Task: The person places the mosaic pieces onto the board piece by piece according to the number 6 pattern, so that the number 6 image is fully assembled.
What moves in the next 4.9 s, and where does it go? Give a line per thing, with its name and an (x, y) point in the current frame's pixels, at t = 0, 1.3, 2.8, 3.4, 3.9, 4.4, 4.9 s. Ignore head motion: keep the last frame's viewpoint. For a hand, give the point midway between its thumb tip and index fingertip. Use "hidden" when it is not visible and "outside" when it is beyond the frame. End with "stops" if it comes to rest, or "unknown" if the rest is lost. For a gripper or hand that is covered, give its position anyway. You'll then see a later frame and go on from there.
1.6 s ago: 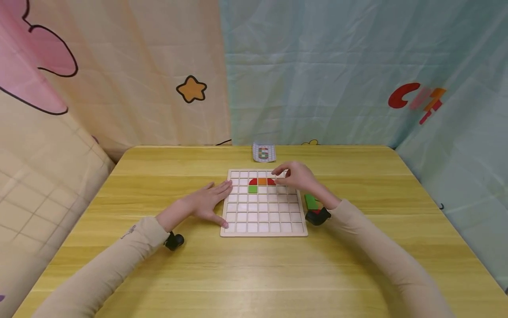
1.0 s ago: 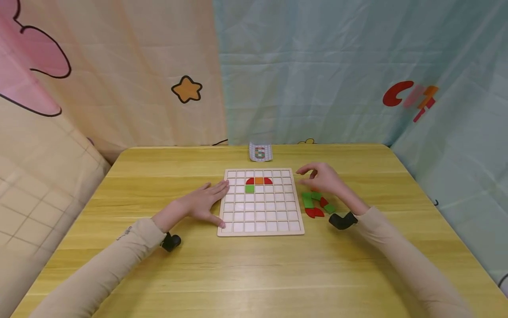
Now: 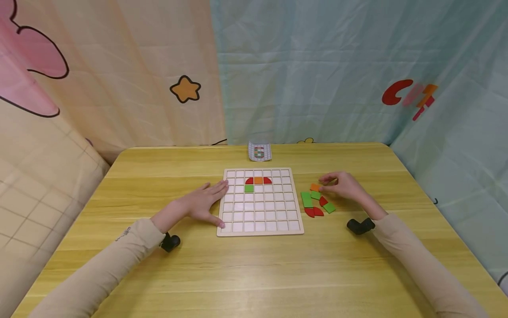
orange square tile: (315, 187) (311, 185) (306, 180) (295, 179) (282, 181) (269, 184) (260, 189)
right hand: (318, 186) (311, 185) (306, 181) (295, 182) (282, 184) (268, 187) (259, 192)

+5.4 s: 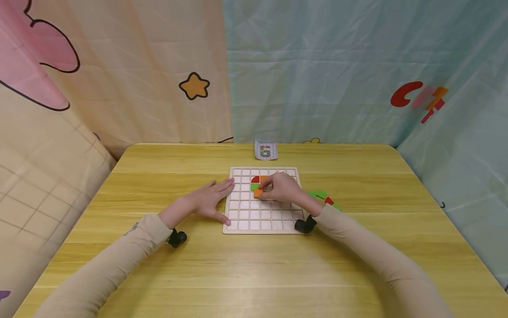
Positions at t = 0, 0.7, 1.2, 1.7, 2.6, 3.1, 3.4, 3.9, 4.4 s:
right hand: (257, 194) (256, 197) (257, 197) (256, 197) (270, 187) (290, 183) (302, 184) (319, 190) (321, 195)

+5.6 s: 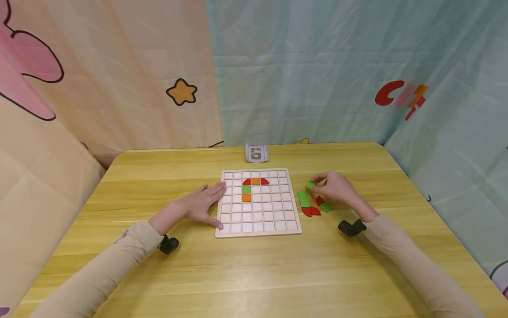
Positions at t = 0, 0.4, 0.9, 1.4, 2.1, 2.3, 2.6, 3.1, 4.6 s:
green square tile: (310, 185) (299, 183) (286, 183) (275, 185) (264, 191) (261, 193) (259, 195) stops
right hand: (309, 187) (298, 185) (285, 186) (274, 188) (263, 194) (261, 196) (259, 198) (257, 199) (292, 186)

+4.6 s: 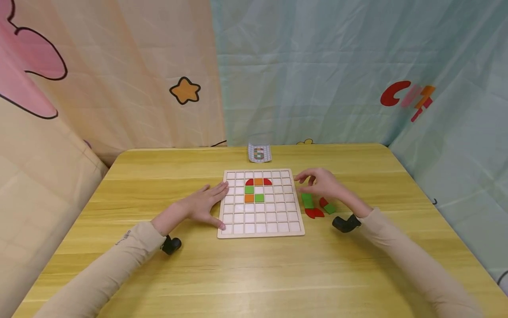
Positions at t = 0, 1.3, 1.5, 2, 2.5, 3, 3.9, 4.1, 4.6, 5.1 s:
red quarter-circle tile: (323, 202) (323, 201) (321, 199) (320, 198) (318, 197) (316, 194) (302, 184) (296, 185) (284, 187) (274, 190)
right hand: (296, 187) (321, 200) (319, 199) (317, 199) (317, 199) (314, 198) (299, 188) (293, 188) (280, 191) (271, 194)

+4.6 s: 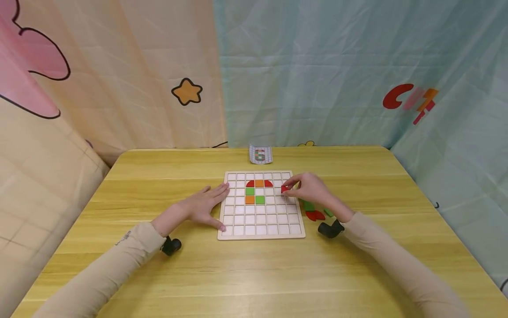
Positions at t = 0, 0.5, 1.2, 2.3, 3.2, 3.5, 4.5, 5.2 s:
red quarter-circle tile: (285, 189) (275, 193) (270, 199) stops
right hand: (281, 193) (272, 196) (267, 202) (279, 191) (311, 193) (311, 197) stops

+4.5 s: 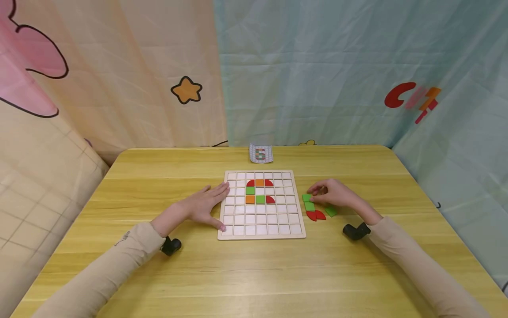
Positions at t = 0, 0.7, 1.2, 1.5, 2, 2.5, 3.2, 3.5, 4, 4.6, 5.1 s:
green square tile: (307, 198) (307, 196) (307, 193) (306, 192) (302, 191) (296, 191) (284, 198) (280, 201) (273, 207) stops
right hand: (308, 198) (309, 198) (309, 196) (308, 195) (304, 194) (297, 195) (285, 201) (282, 205) (274, 210) stops

